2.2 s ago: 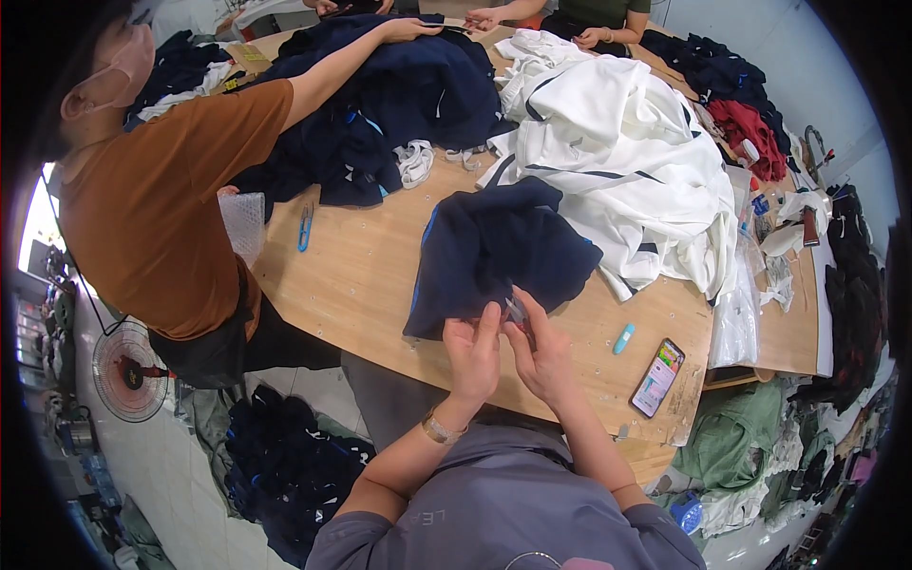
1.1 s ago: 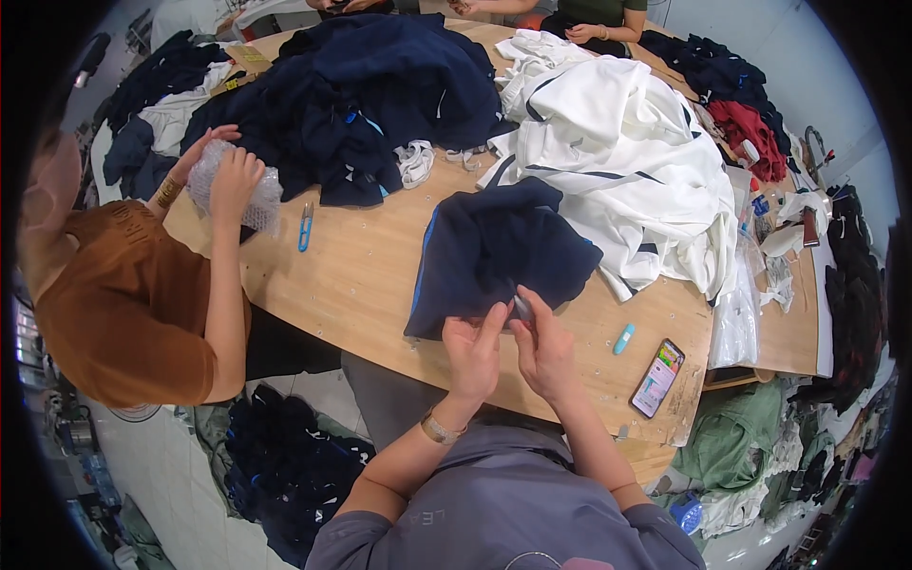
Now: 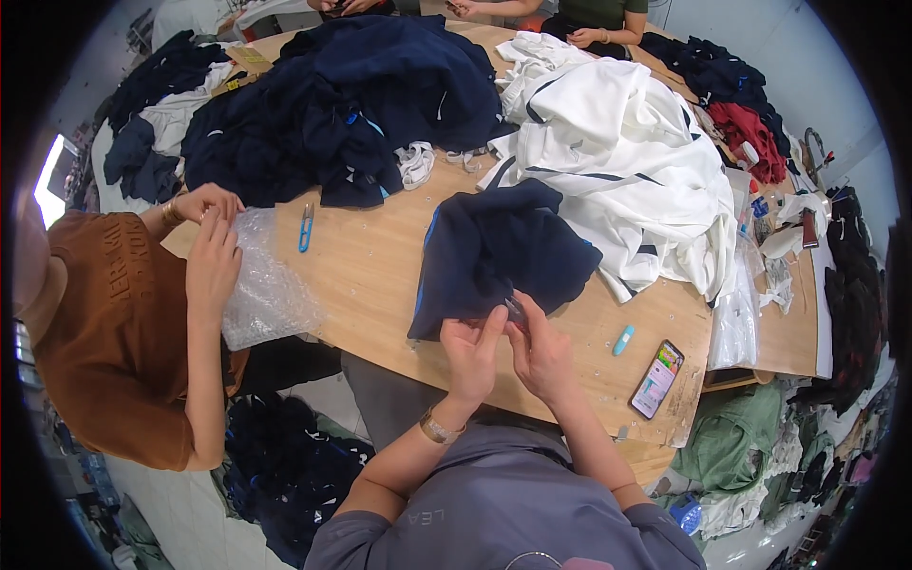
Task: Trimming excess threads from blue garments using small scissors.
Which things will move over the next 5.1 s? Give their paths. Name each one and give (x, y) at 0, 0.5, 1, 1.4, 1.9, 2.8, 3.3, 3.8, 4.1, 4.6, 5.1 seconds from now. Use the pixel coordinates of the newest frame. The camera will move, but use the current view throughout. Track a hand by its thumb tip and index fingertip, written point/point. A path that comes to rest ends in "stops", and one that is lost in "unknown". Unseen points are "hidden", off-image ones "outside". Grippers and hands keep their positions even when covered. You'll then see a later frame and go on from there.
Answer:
small metal thread snips: (516, 313) (516, 314) (515, 314) (516, 313) (524, 309) (525, 321) (540, 331) (532, 332) (536, 326) (522, 332) (541, 330)
right hand: (508, 326)/(517, 294) (509, 327)/(518, 293) (508, 328)/(516, 293) (510, 326)/(520, 292) (516, 319)/(526, 289) (522, 322)/(524, 291) (536, 325)/(539, 301) (527, 326)/(532, 301) (525, 316)/(534, 297) (521, 316)/(525, 296) (527, 319)/(538, 304)

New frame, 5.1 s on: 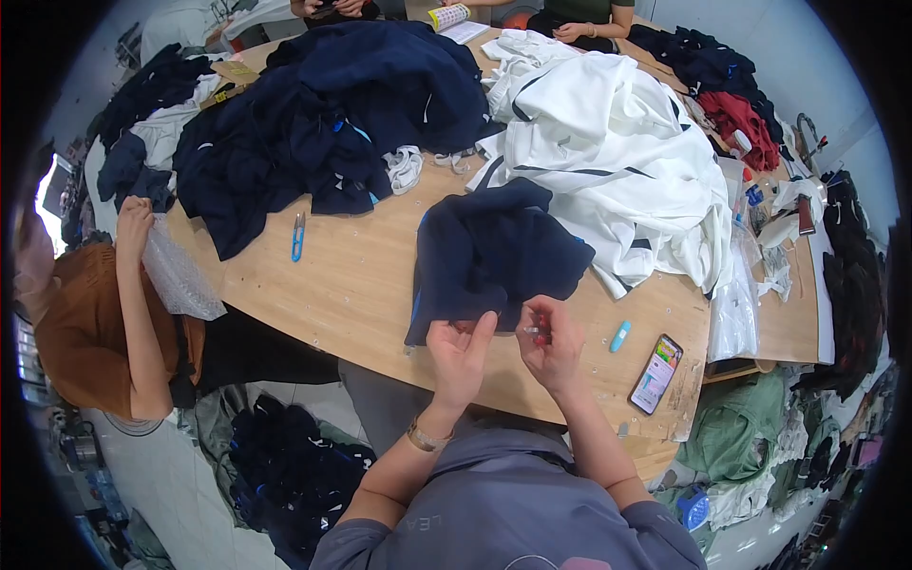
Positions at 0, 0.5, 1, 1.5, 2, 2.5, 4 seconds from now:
small metal thread snips: (534, 331) (521, 315) (522, 309) (544, 309) (563, 281) (550, 286) (508, 314)
left hand: (492, 318)/(481, 295) (490, 319)/(478, 297) (491, 319)/(481, 300) (471, 303)/(479, 295) (473, 305)/(485, 297) (492, 306)/(495, 297) (476, 295)/(471, 292)
right hand: (520, 320)/(530, 304) (508, 323)/(525, 312) (509, 316)/(525, 311) (516, 307)/(523, 293) (534, 291)/(526, 297) (523, 295)/(517, 303) (502, 329)/(512, 311)

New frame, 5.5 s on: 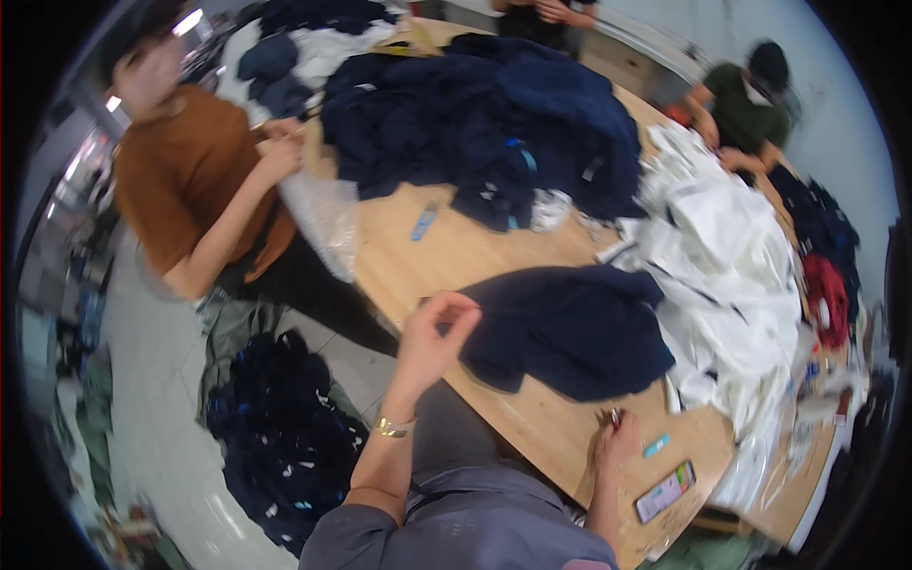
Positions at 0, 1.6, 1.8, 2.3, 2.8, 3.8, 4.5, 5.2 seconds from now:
navy shorts with blue stripe: (563, 331) (557, 322) (557, 322) (557, 322) (557, 322) (557, 322) (534, 313) (539, 318)
small metal thread snips: (613, 418) (628, 423) (628, 433) (610, 431) (608, 434) (654, 411) (507, 418) (638, 354)
left hand: (474, 314)/(471, 308) (521, 392)/(519, 384) (515, 397)/(519, 379) (497, 382)/(490, 362) (494, 382)/(488, 362) (500, 366)/(500, 351) (504, 325)/(506, 327) (479, 350)/(480, 340)
right hand: (615, 422)/(620, 414) (627, 427)/(645, 410) (624, 437)/(646, 415) (610, 427)/(632, 409) (608, 431)/(632, 414) (657, 407)/(662, 402) (513, 406)/(520, 384) (628, 336)/(620, 323)

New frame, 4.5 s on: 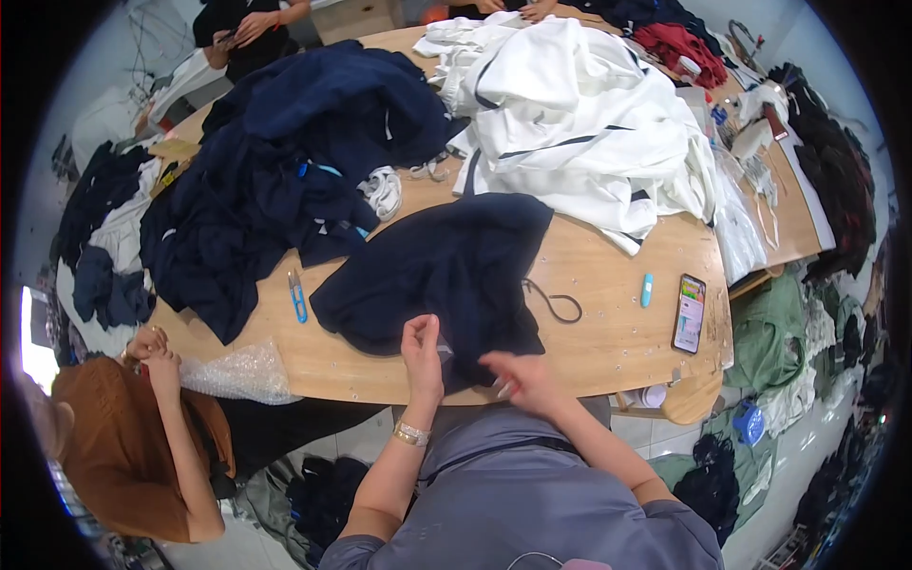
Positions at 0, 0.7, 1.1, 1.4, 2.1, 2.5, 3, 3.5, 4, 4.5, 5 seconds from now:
navy shorts with blue stripe: (445, 285) (452, 286) (443, 316) (438, 320) (446, 324) (451, 322) (449, 322) (446, 328) (508, 220) (480, 297) (480, 297)
small metal thread snips: (504, 389) (561, 237) (562, 282) (561, 325) (558, 347) (574, 350) (562, 349) (534, 266) (579, 301) (619, 333) (591, 306)
left hand: (430, 321)/(433, 319) (428, 364)/(421, 355) (457, 321)/(483, 317) (483, 343)/(477, 312) (492, 336)/(485, 309) (503, 337)/(494, 313) (509, 337)/(497, 316) (484, 378)/(482, 361) (370, 292)/(363, 263) (405, 347)/(388, 337) (438, 327)/(425, 314)
right hand: (500, 374)/(487, 355) (538, 231)/(521, 227) (509, 383)/(491, 388) (539, 319)/(515, 316) (533, 332)/(537, 319) (539, 332)/(541, 329) (536, 330)/(541, 324) (515, 271)/(524, 279) (720, 183)/(723, 200) (597, 328)/(599, 339) (576, 309)/(588, 317)

